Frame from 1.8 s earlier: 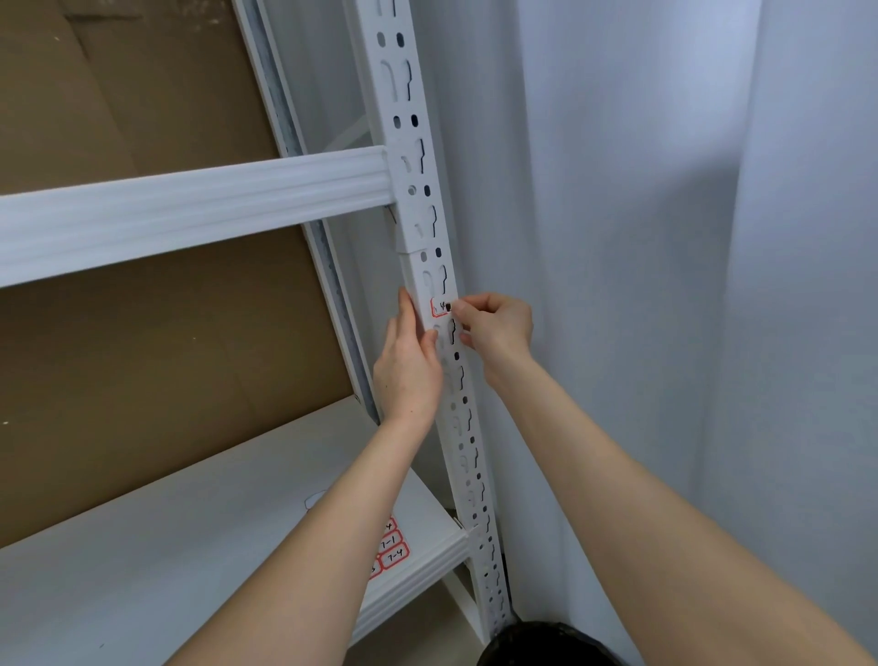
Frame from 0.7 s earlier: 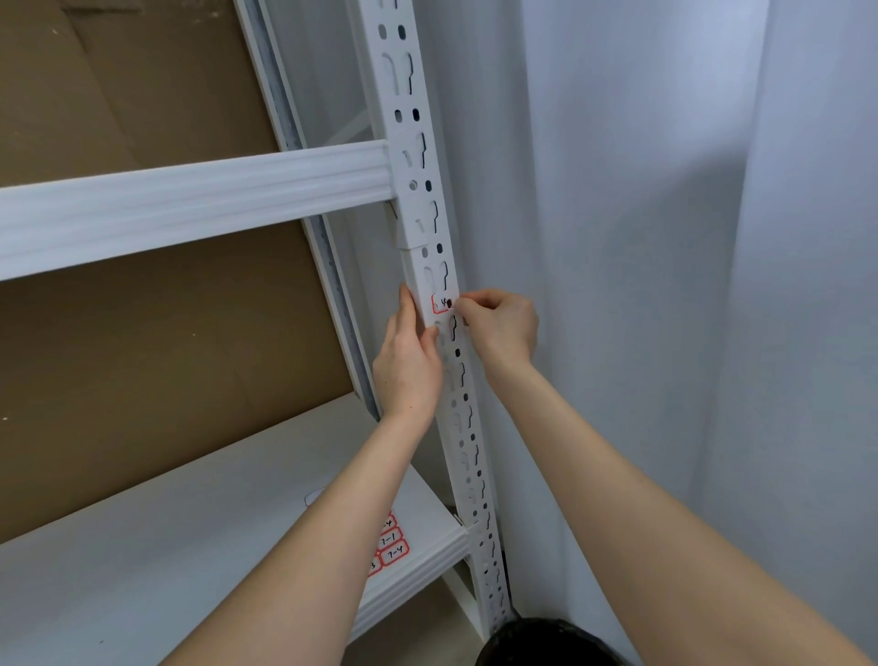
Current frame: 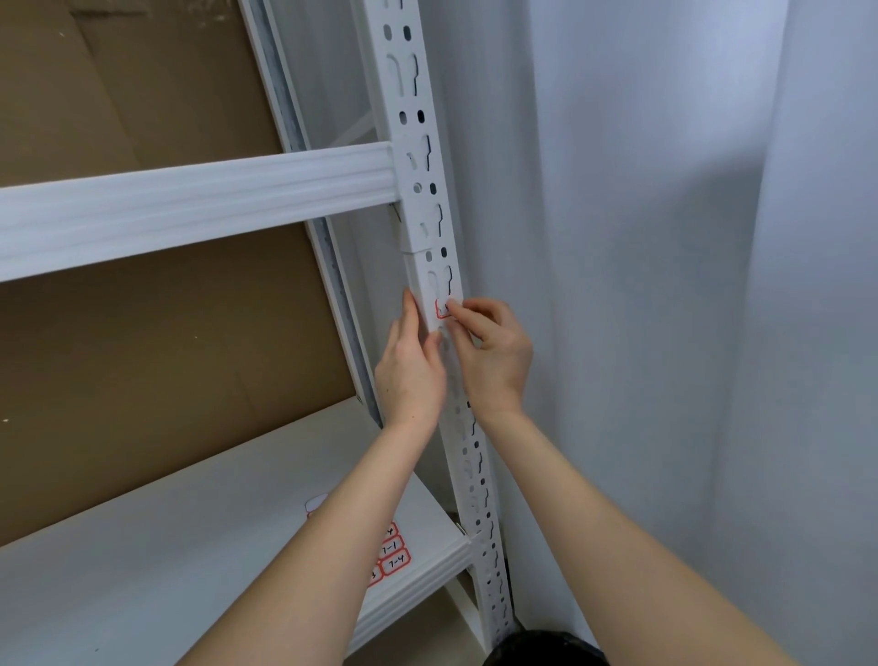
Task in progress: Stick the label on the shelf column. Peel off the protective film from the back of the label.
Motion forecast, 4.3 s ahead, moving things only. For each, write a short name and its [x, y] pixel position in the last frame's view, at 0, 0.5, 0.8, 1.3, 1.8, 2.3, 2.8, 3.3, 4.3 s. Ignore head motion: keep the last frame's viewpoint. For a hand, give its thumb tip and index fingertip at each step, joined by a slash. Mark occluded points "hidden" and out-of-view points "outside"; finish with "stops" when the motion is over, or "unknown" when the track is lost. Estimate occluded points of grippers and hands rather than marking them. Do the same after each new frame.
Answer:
left hand: [429, 328]/[400, 286] [428, 329]/[400, 286] [429, 328]/[398, 285] [431, 326]/[400, 285] [432, 326]/[401, 284] [429, 327]/[399, 286] [428, 327]/[399, 285] [429, 327]/[399, 287] [482, 462]/[490, 454]
right hand: [452, 319]/[450, 300] [453, 317]/[451, 305] [454, 315]/[451, 312] [451, 323]/[449, 306] [449, 321]/[451, 305] [448, 306]/[449, 309] [459, 310]/[456, 314] [469, 334]/[468, 357] [521, 531]/[525, 532]

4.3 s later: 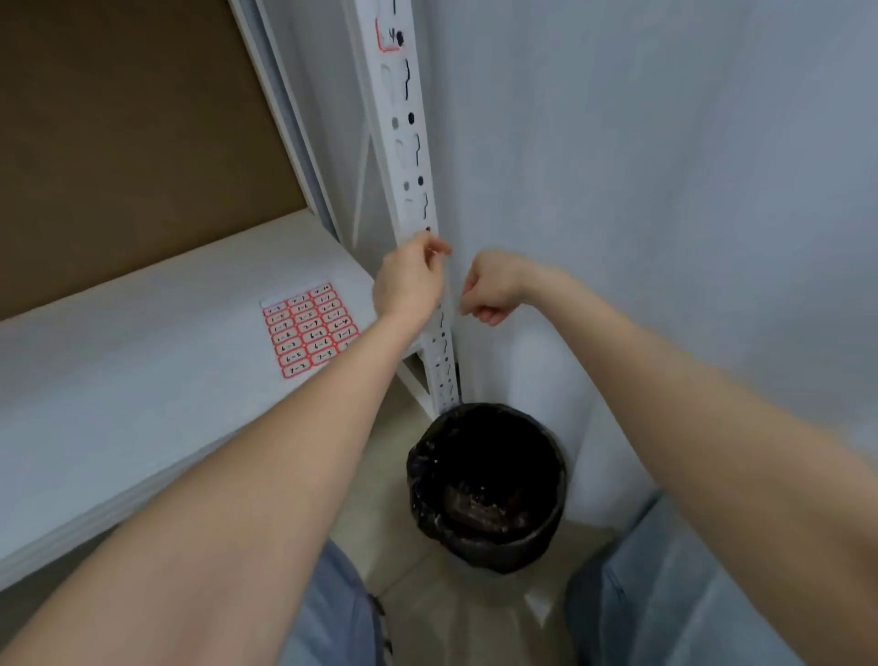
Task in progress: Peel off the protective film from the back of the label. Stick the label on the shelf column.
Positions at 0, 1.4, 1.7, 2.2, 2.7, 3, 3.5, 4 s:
left hand: [432, 246]/[442, 241] [382, 60]/outside [379, 55]/outside [378, 67]/outside stops
right hand: [467, 310]/[470, 310] [398, 60]/[391, 9] [389, 34]/[384, 26] [401, 45]/[390, 53] [394, 32]/[379, 24] [388, 30]/[382, 35] [397, 39]/[386, 51] [391, 31]/[380, 34]

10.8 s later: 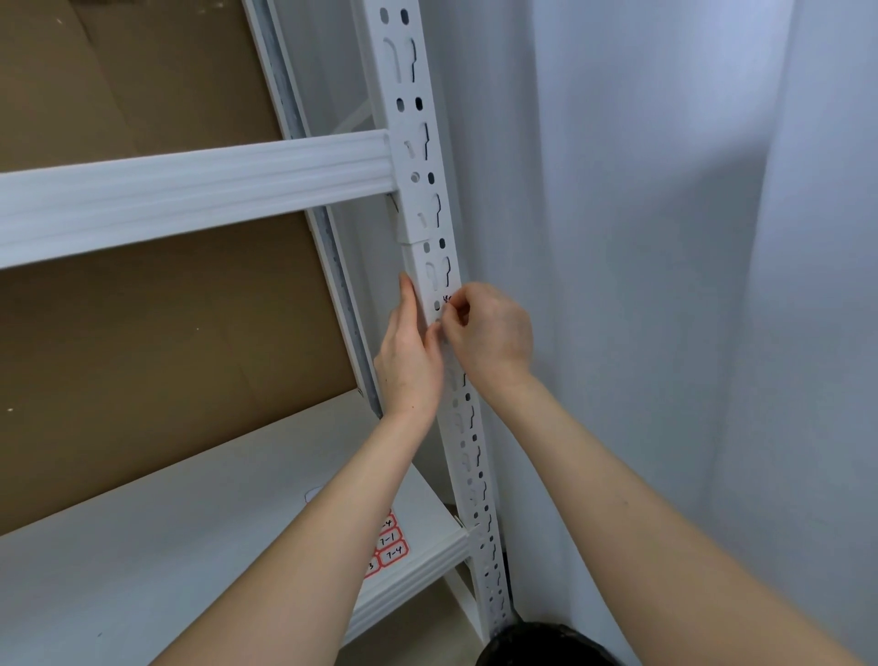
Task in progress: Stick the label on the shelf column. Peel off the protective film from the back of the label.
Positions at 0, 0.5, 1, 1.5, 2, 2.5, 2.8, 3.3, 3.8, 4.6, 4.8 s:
small red-bordered white label: [446, 302] [448, 304] [449, 300] [451, 302] [447, 300] [449, 303] [458, 299] [457, 308] [499, 426] [549, 567] [555, 593]
left hand: [431, 318]/[399, 269] [435, 318]/[399, 271] [432, 319]/[397, 271] [434, 319]/[399, 270] [431, 319]/[398, 270] [432, 319]/[399, 270] [435, 320]/[399, 270] [436, 319]/[399, 270] [493, 420]/[498, 405] [539, 557]/[547, 564] [546, 588]/[546, 598]
right hand: [453, 300]/[456, 310] [450, 305]/[453, 303] [454, 302]/[455, 306] [458, 305]/[454, 306] [454, 301]/[457, 304] [455, 299]/[458, 302] [465, 300]/[462, 303] [466, 310]/[460, 318] [501, 423]/[496, 432] [550, 573]/[548, 580] [563, 596]/[563, 600]

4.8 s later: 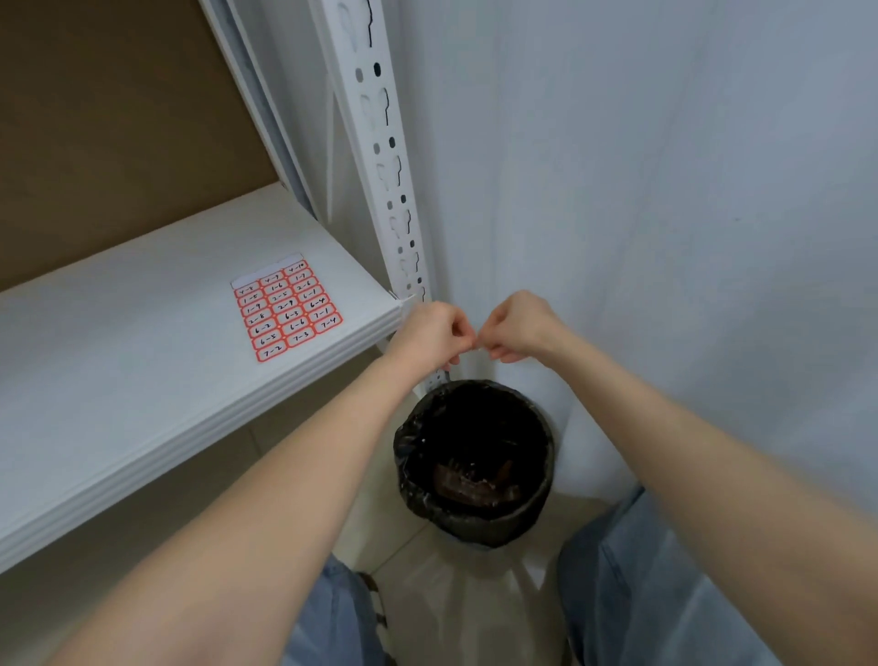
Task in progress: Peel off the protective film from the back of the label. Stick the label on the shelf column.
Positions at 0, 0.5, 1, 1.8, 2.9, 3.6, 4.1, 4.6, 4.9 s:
small red-bordered white label: [479, 341] [480, 384] hidden hidden hidden hidden hidden hidden hidden
left hand: [471, 339]/[470, 345] [449, 358]/[459, 367] [450, 327]/[458, 342] [340, 4]/outside outside outside outside outside outside
right hand: [485, 343]/[485, 344] [493, 360]/[486, 365] [468, 342]/[470, 349] [375, 5]/outside outside [368, 17]/[362, 7] [372, 7]/outside outside outside

